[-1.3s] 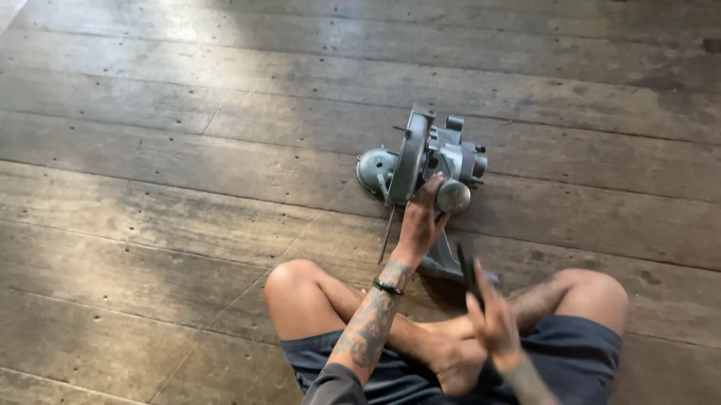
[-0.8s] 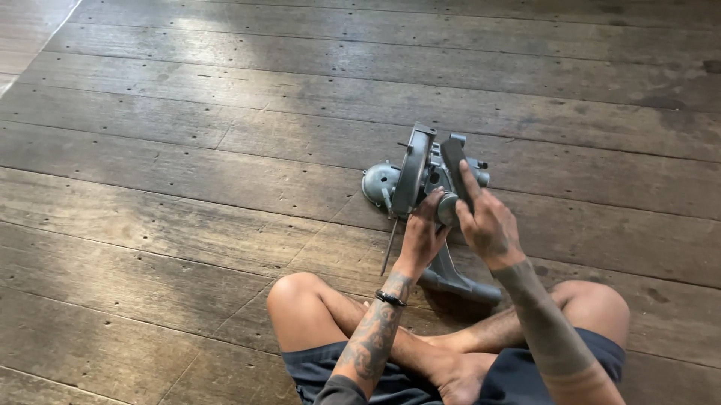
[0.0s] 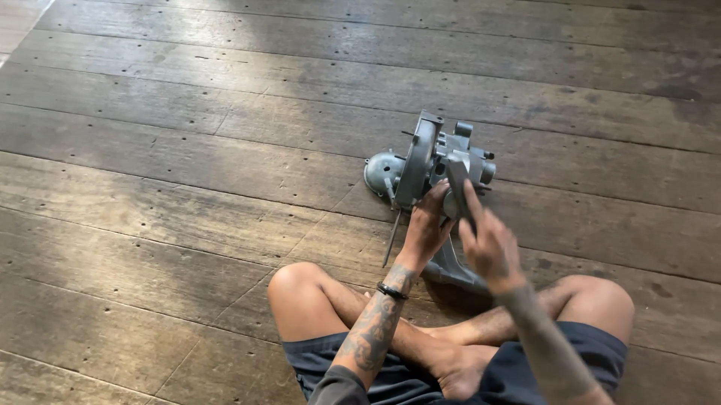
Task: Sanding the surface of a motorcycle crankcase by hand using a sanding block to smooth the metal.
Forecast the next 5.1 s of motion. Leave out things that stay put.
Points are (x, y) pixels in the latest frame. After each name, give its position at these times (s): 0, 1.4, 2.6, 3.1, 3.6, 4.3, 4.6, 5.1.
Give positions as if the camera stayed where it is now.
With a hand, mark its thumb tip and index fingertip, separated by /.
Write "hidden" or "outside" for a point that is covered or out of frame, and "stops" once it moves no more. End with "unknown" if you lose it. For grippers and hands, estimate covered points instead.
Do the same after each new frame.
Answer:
dark flat sanding block: (465, 206) (464, 206) (470, 192) (487, 286) (469, 241) (467, 231) (480, 260) (471, 265)
right hand: (463, 223)/(465, 183) (461, 227)/(468, 187) (463, 208)/(469, 168) (480, 302)/(489, 266) (460, 250)/(466, 213) (460, 245)/(467, 209) (473, 277)/(483, 239) (466, 282)/(473, 247)

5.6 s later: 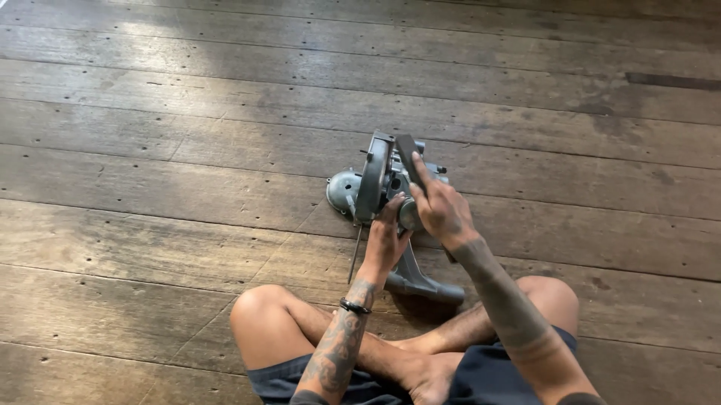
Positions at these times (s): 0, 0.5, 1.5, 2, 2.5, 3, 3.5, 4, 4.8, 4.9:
dark flat sanding block: (418, 182) (440, 256) (422, 200) (429, 232) (442, 301) (415, 213) (431, 234) (444, 297) (440, 297) (438, 268)
right hand: (412, 187)/(412, 154) (438, 281)/(445, 244) (415, 206)/(418, 171) (426, 252)/(432, 219) (437, 314)/(442, 282) (407, 224)/(410, 191) (425, 257)/(432, 224) (440, 308)/(443, 275) (439, 311)/(443, 276) (434, 284)/(440, 248)

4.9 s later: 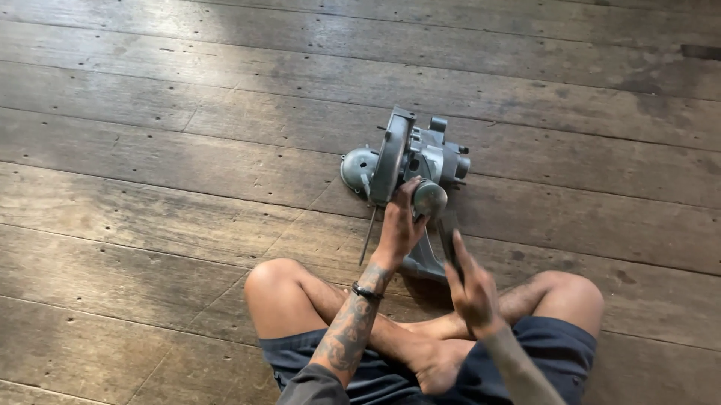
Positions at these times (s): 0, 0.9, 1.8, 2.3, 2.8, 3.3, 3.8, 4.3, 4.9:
dark flat sanding block: (453, 254) (437, 205) (456, 178) (461, 234) (456, 269) (435, 202) (440, 204) (452, 218) (442, 229)
grey metal crankcase with piston: (417, 174) (416, 178) (416, 179) (421, 184) (424, 176) (417, 180) (418, 183) (426, 188) (416, 180)
left hand: (428, 216)/(419, 180) (430, 213)/(422, 184) (430, 212)/(422, 183) (435, 221)/(425, 188) (440, 214)/(430, 180) (437, 210)/(428, 182) (433, 215)/(426, 188) (438, 224)/(431, 192) (427, 217)/(420, 187)
right hand: (447, 269)/(457, 234) (433, 218)/(438, 182) (449, 189)/(454, 152) (456, 248)/(460, 214) (454, 283)/(459, 247) (426, 213)/(436, 176) (426, 210)/(437, 175) (439, 219)/(454, 185) (430, 234)/(440, 199)

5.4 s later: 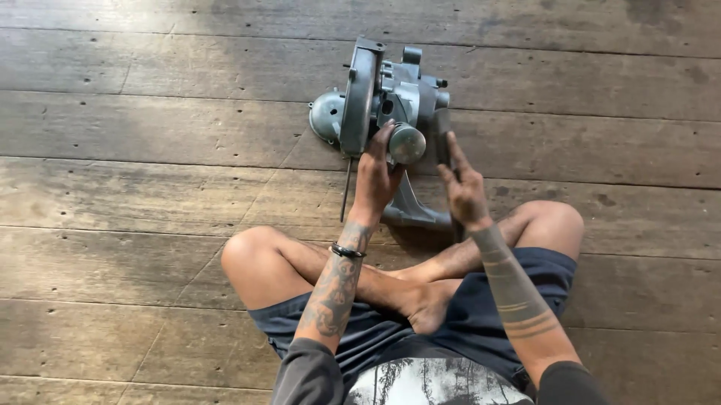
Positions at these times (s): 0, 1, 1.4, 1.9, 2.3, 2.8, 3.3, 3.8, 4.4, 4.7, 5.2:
dark flat sanding block: (447, 166) (476, 180) (480, 179) (481, 181) (477, 182) (467, 188) (464, 198) (440, 201) (401, 178) (405, 154) (406, 178)
grey metal crankcase with piston: (391, 117) (400, 113) (401, 109) (407, 108) (409, 111) (401, 113) (384, 111) (371, 110) stops
left hand: (407, 159)/(394, 126) (401, 161)/(363, 125) (393, 152)/(362, 123) (384, 158)/(386, 115) (378, 161)/(401, 118) (407, 151)/(367, 114) (409, 157)/(371, 127) (399, 153)/(369, 117) (391, 146)/(370, 105) (396, 149)/(375, 110) (401, 152)/(382, 117)
right hand: (438, 168)/(446, 132) (464, 178)/(476, 151) (471, 177)/(483, 150) (473, 178)/(483, 150) (470, 179)/(479, 151) (460, 182)/(468, 156) (458, 187)/(467, 160) (433, 201)/(449, 162) (392, 183)/(398, 139) (392, 160)/(401, 114) (396, 191)/(408, 145)

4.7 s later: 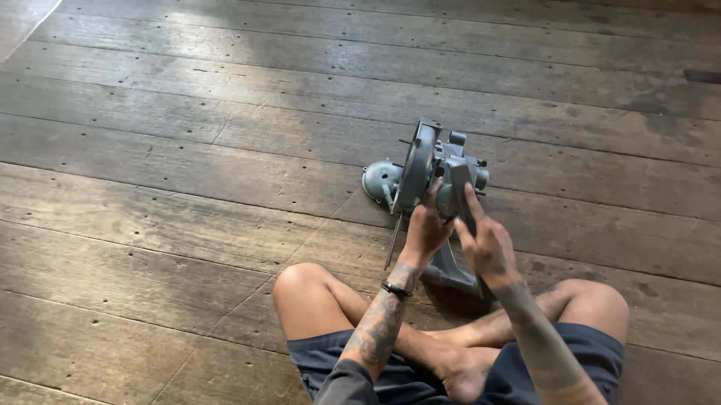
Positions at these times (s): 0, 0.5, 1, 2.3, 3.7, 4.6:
dark flat sanding block: (469, 219) (471, 240) (479, 259) (467, 209) (465, 254) (477, 240)
right hand: (457, 224)/(468, 186) (461, 250)/(473, 211) (467, 262)/(478, 225) (458, 214)/(471, 176) (455, 260)/(465, 221) (464, 244)/(478, 205)

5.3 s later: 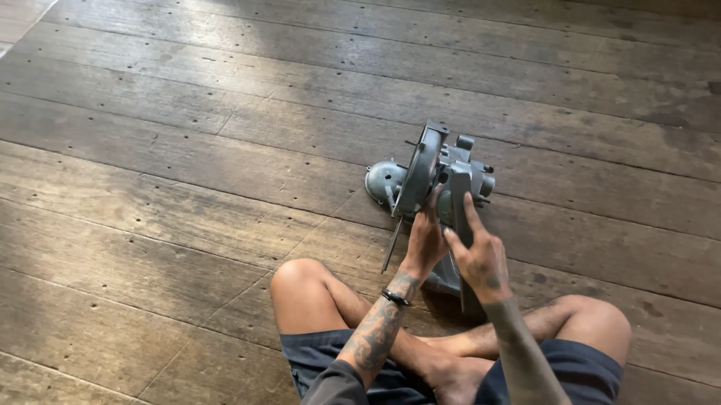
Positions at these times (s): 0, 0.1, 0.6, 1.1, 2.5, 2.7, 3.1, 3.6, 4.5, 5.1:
dark flat sanding block: (465, 231) (465, 220) (462, 223) (465, 224) (457, 216) (460, 253) (455, 237) (463, 251) (478, 255) (489, 252)
left hand: (457, 221)/(445, 185) (454, 220)/(443, 188) (449, 221)/(445, 196) (452, 218)/(443, 192) (451, 218)/(439, 195) (453, 221)/(439, 196) (449, 219)/(437, 199) stops
right hand: (448, 232)/(464, 195) (446, 221)/(463, 181) (447, 224)/(463, 185) (449, 221)/(465, 183) (443, 218)/(458, 178) (449, 255)/(462, 216) (441, 239)/(451, 201) (453, 255)/(464, 214) (465, 256)/(480, 217) (474, 249)/(489, 211)

